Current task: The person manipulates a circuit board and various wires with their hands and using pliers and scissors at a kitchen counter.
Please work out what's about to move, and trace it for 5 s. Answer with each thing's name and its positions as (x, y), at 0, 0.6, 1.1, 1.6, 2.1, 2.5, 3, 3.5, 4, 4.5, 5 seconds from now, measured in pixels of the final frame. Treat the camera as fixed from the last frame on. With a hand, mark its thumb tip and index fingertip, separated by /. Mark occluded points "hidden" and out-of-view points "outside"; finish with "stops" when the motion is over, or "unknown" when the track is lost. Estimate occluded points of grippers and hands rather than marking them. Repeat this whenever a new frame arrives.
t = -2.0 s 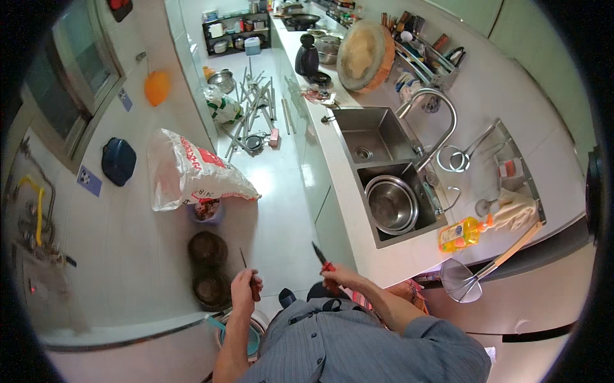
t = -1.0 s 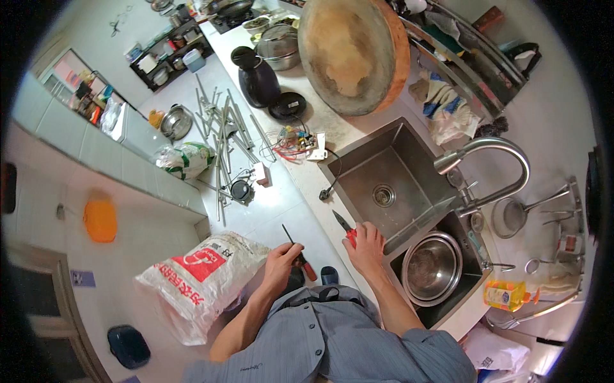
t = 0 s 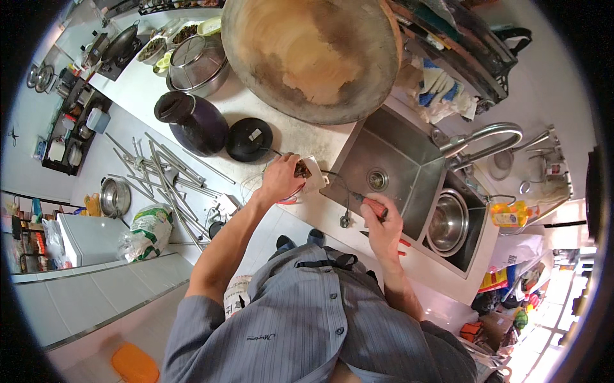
red and black screwdriver: (366, 200) (349, 198) (330, 171) (325, 167) (311, 170) (313, 167) (309, 168) (308, 171) (306, 170) (308, 168) (308, 159)
small circuit board: (300, 170) (303, 162) (289, 144) (284, 145) (289, 153) (291, 157) (289, 157) (291, 156) stops
white plastic housing: (312, 174) (315, 162) (283, 123) (278, 130) (285, 140) (287, 143) (283, 144) (286, 143) (289, 142) stops
bundle of multicolored wires: (287, 196) (288, 189) (299, 173) (299, 171) (297, 179) (298, 181) (297, 181) (299, 179) (297, 179) (300, 180) (308, 182)
left hand: (302, 177)/(299, 156) (312, 173)/(303, 157) (284, 128)/(292, 133) (287, 149)/(291, 138) (293, 160)/(296, 147) (290, 158)/(295, 147) (288, 163)/(293, 148) (292, 160)/(296, 151) (296, 161)/(298, 151) stops
right hand: (365, 207)/(370, 197) (346, 203)/(354, 192) (328, 186)/(336, 172) (325, 175)/(330, 166) (310, 177)/(314, 165) (310, 172)/(314, 159) (308, 173)/(312, 162) (306, 177)/(310, 165) (304, 175)/(307, 164) (306, 173)/(309, 162) (312, 161)/(315, 160)

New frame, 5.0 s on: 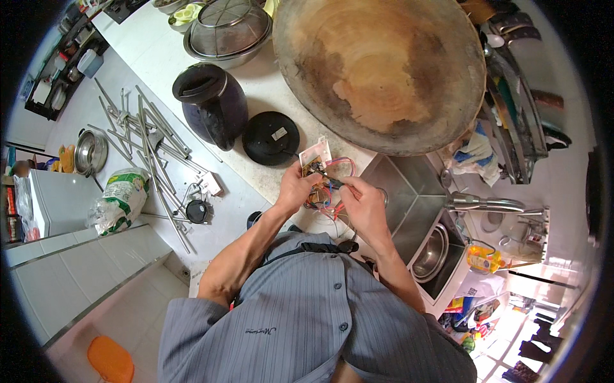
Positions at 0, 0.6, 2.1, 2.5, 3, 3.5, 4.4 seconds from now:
red and black screwdriver: (338, 183) (332, 181) (324, 171) stops
right hand: (343, 187)/(344, 184) (331, 184)/(341, 175) (321, 168)/(330, 159) (323, 164)/(332, 155) (331, 170)/(335, 159) (322, 170)/(327, 156) (331, 168)/(334, 149)

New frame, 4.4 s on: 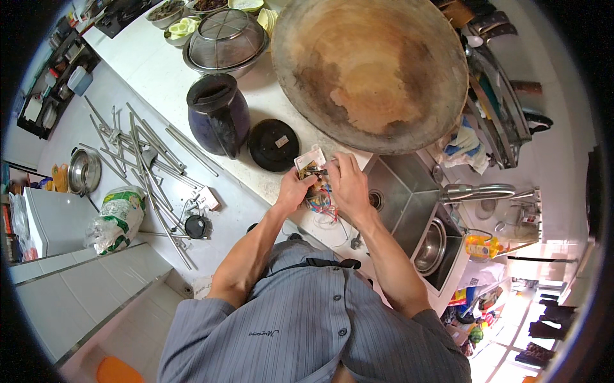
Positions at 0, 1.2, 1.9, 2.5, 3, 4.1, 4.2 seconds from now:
red and black screwdriver: (324, 172) (333, 178) (342, 166) (347, 162) (352, 160) (366, 188) (372, 189)
white plastic housing: (310, 159) (309, 161) (323, 162) (328, 156) (331, 158) (328, 163) (328, 163)
left hand: (316, 176)/(314, 170) (315, 178)/(314, 170) (321, 183)/(320, 167) (314, 175)/(317, 172) (314, 177)/(319, 171) (297, 167)/(308, 164) (296, 166)/(307, 163)
right hand: (333, 171)/(334, 153) (332, 179)/(333, 164) (333, 165)/(339, 161) (338, 162)/(345, 160) (342, 158)/(345, 156) (361, 182)/(357, 179) (366, 184)/(361, 181)

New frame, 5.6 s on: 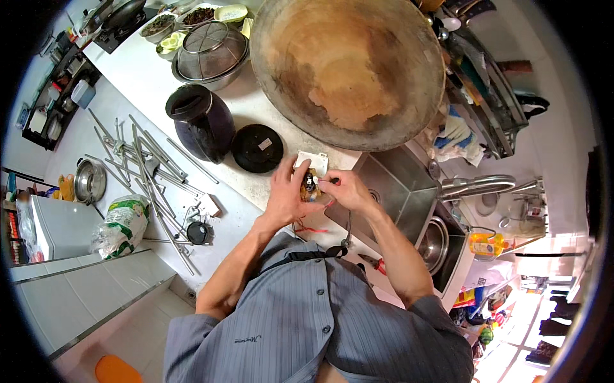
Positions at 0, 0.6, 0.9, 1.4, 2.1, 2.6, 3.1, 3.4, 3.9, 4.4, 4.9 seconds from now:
red and black screwdriver: (340, 191) (330, 223) (354, 226) (394, 221) (318, 200) (333, 205) (337, 217) (336, 214) (334, 204) (323, 199) (311, 211)
small circuit board: (309, 184) (299, 189) (295, 192) (288, 196) (293, 181) (309, 179) (308, 179) (305, 179) (297, 176) (284, 197) (287, 217)
pink ribbon cable: (328, 196) (327, 220) (325, 234) (363, 208) (322, 167) stops
bundle of multicolored wires: (306, 223) (300, 225) (297, 226) (293, 227) (296, 224) (310, 216) (313, 213) (313, 213) (311, 207) (307, 216) (305, 232)
left hand: (321, 203)/(309, 160) (317, 218)/(319, 202) (302, 217)/(299, 202) (294, 193)/(289, 179) (305, 179)/(297, 176) (295, 179)/(301, 178) (300, 195)/(305, 202) (296, 194)/(306, 200) (291, 191)/(301, 191) (277, 177)/(296, 182) (293, 222)/(299, 208)
right hand: (322, 186)/(324, 189) (319, 218)/(326, 220) (343, 222)/(343, 221) (389, 197)/(383, 196) (311, 200)/(313, 196) (317, 192)/(314, 194) (319, 183)/(317, 190) (319, 179)/(315, 189) (316, 184)/(315, 188) (310, 198)/(308, 199) (301, 215)/(301, 215)

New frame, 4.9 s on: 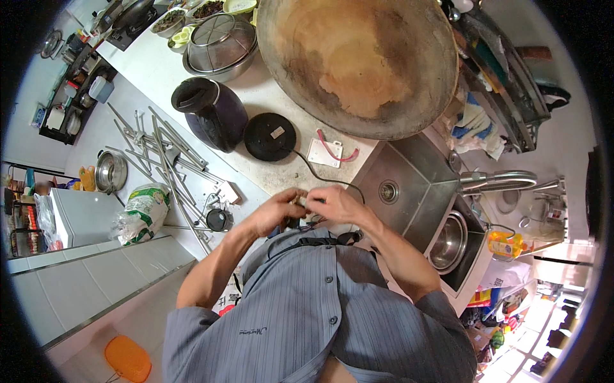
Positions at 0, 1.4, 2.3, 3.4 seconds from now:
red and black screwdriver: (320, 201) (341, 201) hidden hidden
small circuit board: (296, 207) (246, 214) (251, 206) (269, 208)
bundle of multicolored wires: (314, 222) (310, 199) (323, 170) (323, 170)
left hand: (302, 213)/(308, 198) (245, 186)/(250, 187) (243, 187)/(252, 160) (276, 214)/(280, 199)
right hand: (309, 205)/(310, 205) (327, 169)/(323, 177) (282, 197)/(280, 192) (289, 201)/(287, 198)

